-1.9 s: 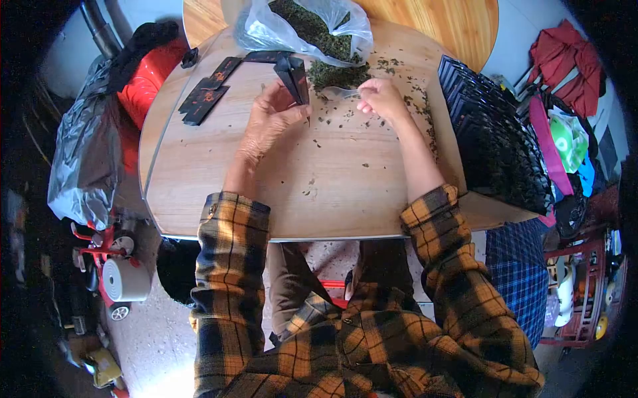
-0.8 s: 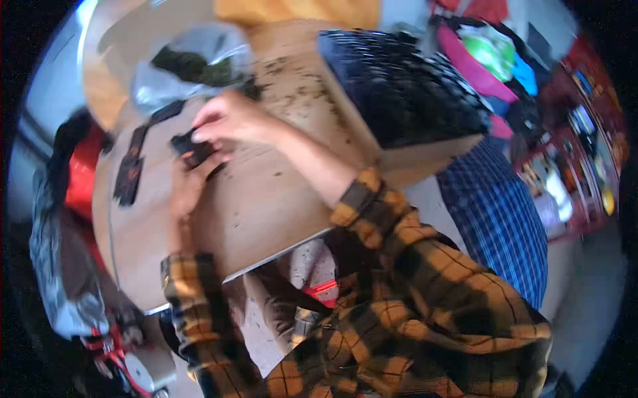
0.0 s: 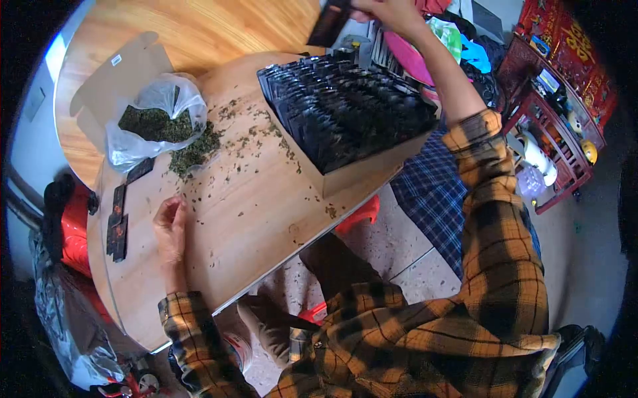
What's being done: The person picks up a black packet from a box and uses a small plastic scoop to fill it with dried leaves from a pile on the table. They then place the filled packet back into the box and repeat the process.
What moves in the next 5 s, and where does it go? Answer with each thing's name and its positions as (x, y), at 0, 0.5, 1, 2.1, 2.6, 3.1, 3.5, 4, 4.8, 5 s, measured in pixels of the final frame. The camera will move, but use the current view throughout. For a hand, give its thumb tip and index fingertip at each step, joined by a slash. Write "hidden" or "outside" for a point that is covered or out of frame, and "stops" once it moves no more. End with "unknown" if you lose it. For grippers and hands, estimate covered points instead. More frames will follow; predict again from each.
black packet with orange print: (330, 23) (366, 38) (357, 51) (358, 53) (362, 63) (361, 63) (363, 66) (366, 56) hidden hidden
right hand: (354, 2)/(355, 4) (378, 24)/(377, 24) (366, 37)/(363, 35) (365, 42)/(364, 42) (361, 57)/(358, 54) (353, 54)/(351, 52) (361, 60)/(355, 55) (368, 45)/(362, 40) (149, 194)/(142, 184) (155, 186)/(148, 174)

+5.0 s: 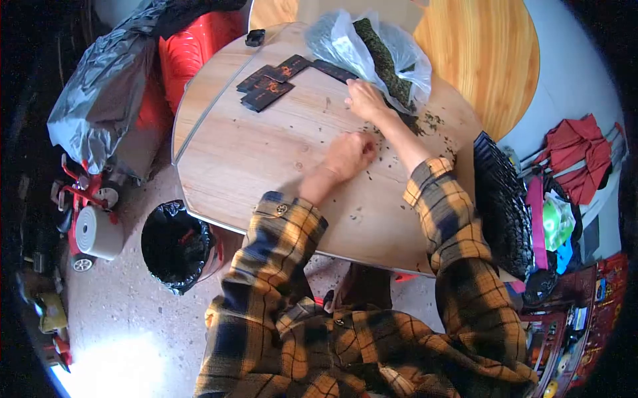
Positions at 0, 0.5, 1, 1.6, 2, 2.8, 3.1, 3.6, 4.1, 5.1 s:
black packet with orange print: (333, 71) (329, 69) (326, 70) (364, 91) (392, 157) (390, 147) (388, 154) (390, 156) (391, 158) (372, 121)
left hand: (371, 154)/(368, 149) (374, 155)/(370, 151) (373, 154)/(371, 150) (349, 122)/(349, 89) (370, 155)/(403, 120) (386, 167)/(391, 138) (384, 171)/(391, 145) (388, 171)/(405, 142) (385, 171)/(394, 142) (372, 148)/(373, 116)
right hand: (345, 100)/(350, 86) (338, 84)/(345, 77) (346, 82)/(345, 84) (387, 107)/(383, 106) (413, 157)/(410, 162) (426, 151)/(406, 154) (411, 160)/(400, 152) (402, 158)/(395, 150) (404, 157)/(398, 152) (408, 153)/(410, 145)

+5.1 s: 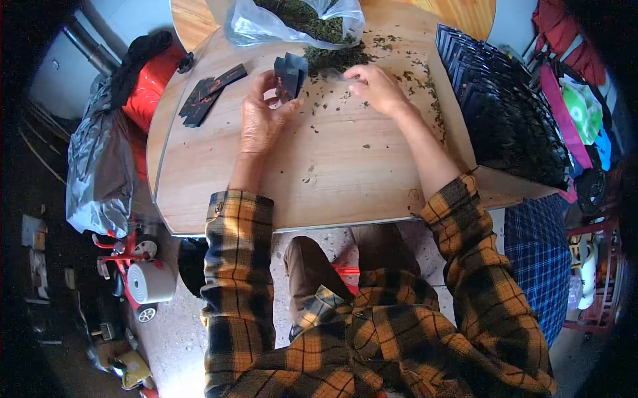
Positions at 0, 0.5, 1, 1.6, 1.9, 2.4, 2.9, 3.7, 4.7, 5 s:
black packet with orange print: (290, 77) (262, 77) (267, 79) (288, 80) (291, 80) (287, 80) (283, 76) (282, 79) (292, 81) (288, 81)
small clear plastic scoop: (337, 77) (345, 71) (356, 60) (319, 49) (308, 54) (384, 53) (362, 56) (344, 44) (307, 61) (303, 60)
left hand: (299, 101)/(280, 72) (279, 93)/(256, 82) (283, 96)/(260, 82) (296, 104)/(278, 83) (296, 106)/(279, 83) (293, 102)/(277, 83) (293, 100)/(275, 82) (290, 102)/(272, 83) (296, 111)/(280, 84) (297, 107)/(280, 84)
right hand: (350, 86)/(350, 77) (355, 65)/(356, 71) (367, 59)/(365, 59) (350, 46)/(346, 39) (336, 55)/(328, 48) (399, 62)/(396, 60) (372, 61)/(367, 62) (368, 39)/(360, 39) (326, 53)/(323, 51) (325, 55)/(314, 51)

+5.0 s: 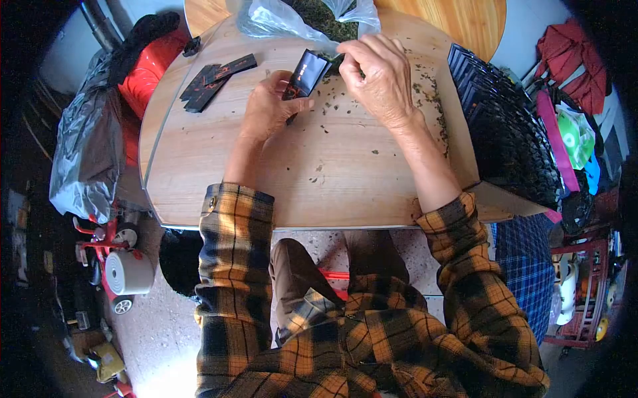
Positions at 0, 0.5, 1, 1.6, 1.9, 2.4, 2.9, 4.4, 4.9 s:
black packet with orange print: (305, 77) (298, 70) (289, 68) (294, 68) (300, 70) stops
small clear plastic scoop: (332, 57) (380, 70) (371, 72) (368, 60) (360, 45) (335, 50) (333, 43) (356, 44) (330, 53)
left hand: (311, 105)/(295, 79) (313, 94)/(297, 78) (305, 90)/(286, 77) (307, 90)/(289, 75) (308, 96)/(292, 75) (307, 101)/(291, 76) (307, 103)/(291, 79) (307, 96)/(290, 74) (307, 101)/(291, 76)
right hand: (355, 56)/(346, 50) (396, 52)/(396, 54) (382, 58)/(384, 59) (383, 62)/(377, 66) (385, 46)/(380, 44) (360, 50)/(354, 43) (361, 48)/(355, 41) (386, 44)/(383, 40) (351, 53)/(344, 45)

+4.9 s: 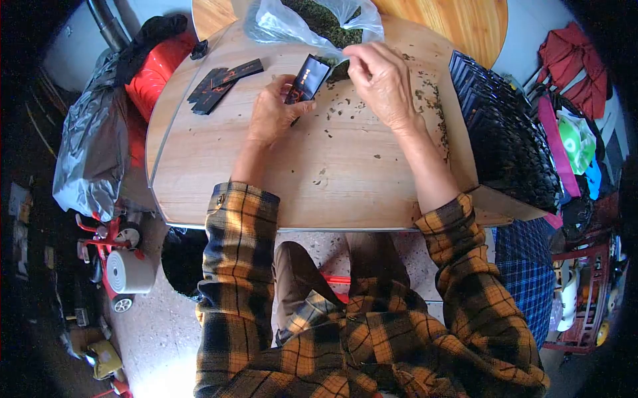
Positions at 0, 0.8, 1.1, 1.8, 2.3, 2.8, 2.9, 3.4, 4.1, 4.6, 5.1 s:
black packet with orange print: (307, 80) (289, 70) (287, 71) (290, 72) (290, 70) (291, 71) (290, 70) (299, 71) (307, 78) stops
small clear plastic scoop: (335, 60) (396, 80) (384, 78) (368, 65) (396, 70) (376, 67) (372, 67) (372, 69) (344, 51) (329, 60) (332, 46)
left hand: (312, 106)/(297, 82) (306, 88)/(295, 83) (304, 86)/(293, 85) (308, 87)/(296, 83) (307, 87)/(295, 83) (310, 88)/(296, 85) (309, 88)/(295, 85) (312, 91)/(297, 79) (312, 104)/(297, 78) stops
right hand: (355, 60)/(348, 53) (407, 67)/(410, 68) (397, 63)/(400, 65) (378, 66)/(375, 66) (410, 67)/(407, 63) (389, 72)/(383, 69) (382, 70)/(377, 67) (391, 69)/(385, 67) (378, 43)/(368, 43) (347, 59)/(344, 54) (355, 54)/(350, 45)

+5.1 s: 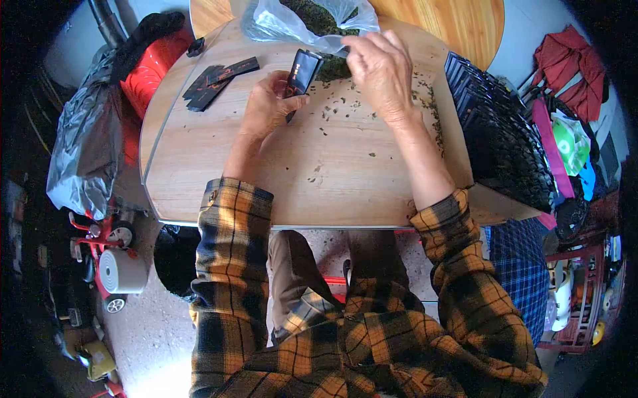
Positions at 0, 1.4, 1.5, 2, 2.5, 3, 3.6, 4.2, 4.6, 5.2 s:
black packet with orange print: (302, 76) (275, 66) (270, 65) (271, 65) (272, 65) (271, 66) (272, 68) (293, 72) stops
small clear plastic scoop: (330, 44) (375, 77) (372, 77) (362, 68) (366, 73) (352, 69) (354, 70) (348, 54) (329, 50) (325, 36)
left hand: (305, 101)/(293, 78) (298, 81)/(277, 72) (293, 79)/(271, 72) (295, 79)/(272, 71) (294, 80)/(278, 75) (295, 81)/(274, 73) (295, 80)/(276, 74) (305, 94)/(295, 74) (307, 101)/(296, 76) (308, 95)/(297, 76)
right hand: (352, 51)/(347, 43) (387, 66)/(391, 67) (384, 65)/(387, 66) (371, 73)/(370, 73) (379, 78)/(378, 77) (366, 74)/(360, 69) (372, 77)/(366, 75) (371, 56)/(365, 52) (357, 50)/(352, 44) (355, 47)/(350, 39)

